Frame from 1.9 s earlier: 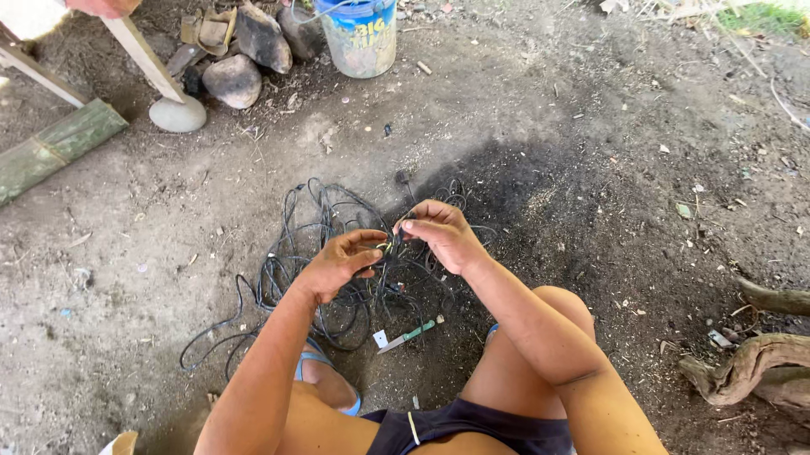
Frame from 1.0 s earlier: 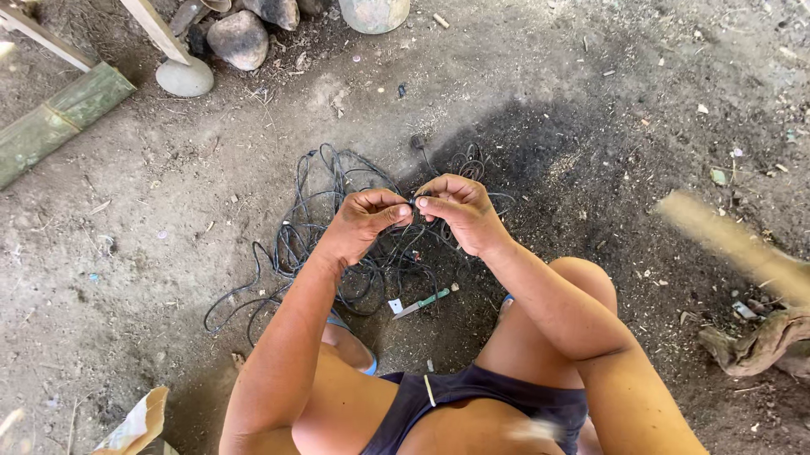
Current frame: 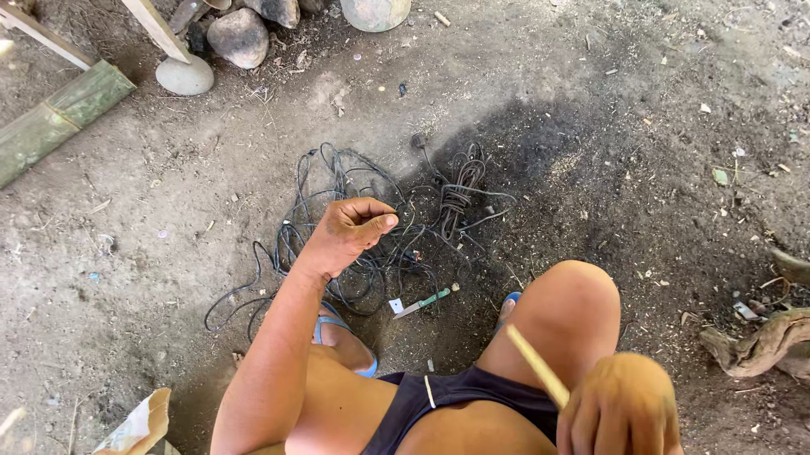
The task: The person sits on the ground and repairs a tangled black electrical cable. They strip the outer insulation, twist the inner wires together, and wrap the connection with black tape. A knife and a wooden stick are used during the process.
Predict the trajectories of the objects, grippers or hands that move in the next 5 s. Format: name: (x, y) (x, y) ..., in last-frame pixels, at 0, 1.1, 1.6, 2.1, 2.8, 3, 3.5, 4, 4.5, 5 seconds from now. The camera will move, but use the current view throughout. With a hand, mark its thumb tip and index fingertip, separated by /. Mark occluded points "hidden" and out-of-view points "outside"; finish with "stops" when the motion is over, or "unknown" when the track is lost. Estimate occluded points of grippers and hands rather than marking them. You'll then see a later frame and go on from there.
tangled black electrical cable: (351, 262) (357, 252) (351, 248) (357, 250) (351, 238) (356, 238) (368, 233) (361, 237) (357, 239) (347, 252)
flat wooden stick: (557, 392) (423, 206) (405, 204) (429, 238) (398, 207) (413, 200) (442, 238) (423, 230) (424, 225) (433, 234)
strip of black tape: hidden (349, 167) (338, 154) hidden hidden hidden (396, 178) (380, 167) (380, 170) (382, 185)
left hand: (394, 219)/(395, 221) (343, 176)/(339, 174) (330, 156)/(327, 156) (388, 174)/(392, 172) (320, 154)/(326, 153) (358, 167)/(362, 170) (388, 182)/(391, 150) (372, 177)/(360, 152) (373, 181)/(365, 156) (375, 195)/(375, 178)
right hand: (677, 446)/(640, 452) (426, 217)/(417, 206) (409, 221)/(409, 206) (401, 180)/(385, 166) (399, 207)/(401, 224) (401, 212)/(401, 208) (406, 172)/(385, 179) (394, 170)/(379, 186) (396, 167)/(395, 195) (390, 176)/(392, 211)

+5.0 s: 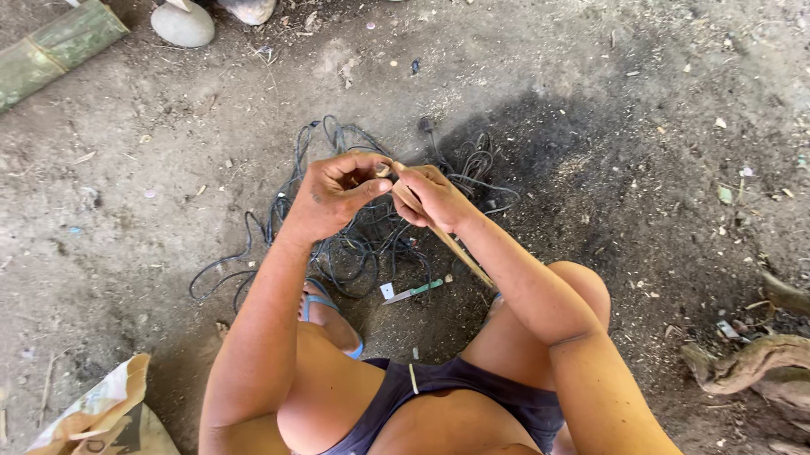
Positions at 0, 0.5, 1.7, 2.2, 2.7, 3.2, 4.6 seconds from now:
flat wooden stick: (440, 233) (434, 198) (481, 195) (499, 204) (494, 202) (495, 186) (517, 212)
strip of black tape: (391, 174) (371, 153) (395, 160) (404, 163) (408, 166) (399, 158) (402, 169)
left hand: (384, 185)/(385, 166) (367, 166)/(366, 154) (390, 175)/(388, 166) (403, 177)/(402, 148) (406, 175)/(404, 161) (400, 174)/(398, 154) (398, 186)/(394, 182)
right hand: (400, 165)/(399, 202) (395, 175)/(393, 149) (414, 193)/(415, 169) (426, 185)/(425, 170) (435, 177)/(422, 170) (424, 177)/(420, 164) (441, 200)/(443, 174)

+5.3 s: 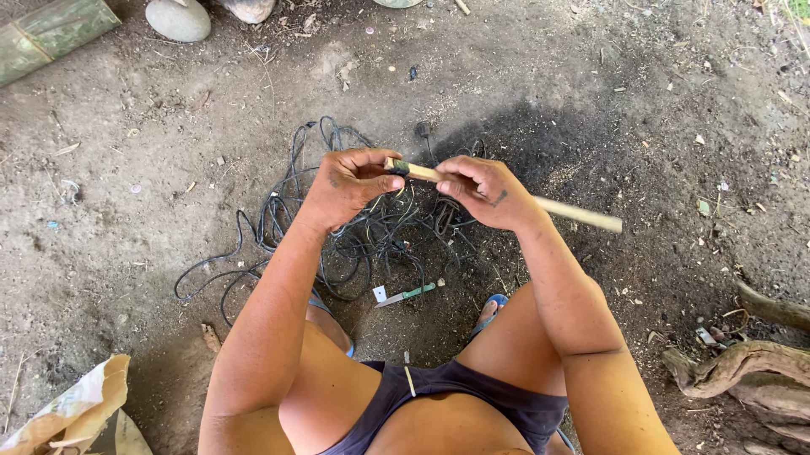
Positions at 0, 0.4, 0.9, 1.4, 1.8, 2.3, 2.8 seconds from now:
flat wooden stick: (502, 195) (498, 211) (502, 214) (500, 224) (507, 225) (522, 225) (518, 221)
strip of black tape: (400, 167) (401, 165) (398, 168) (398, 169) (394, 172) (399, 185) (403, 165)
left hand: (398, 183)/(398, 158) (402, 184)/(400, 170) (400, 188)/(400, 164) (401, 190)/(402, 170) (402, 191)/(401, 165) (402, 205)/(406, 190) (406, 184)/(400, 179)
right hand: (439, 187)/(438, 173) (445, 187)/(436, 170) (435, 201)/(436, 182) (437, 206)/(431, 190) (434, 209)/(433, 185) (441, 221)/(436, 193) (437, 205)/(437, 178)

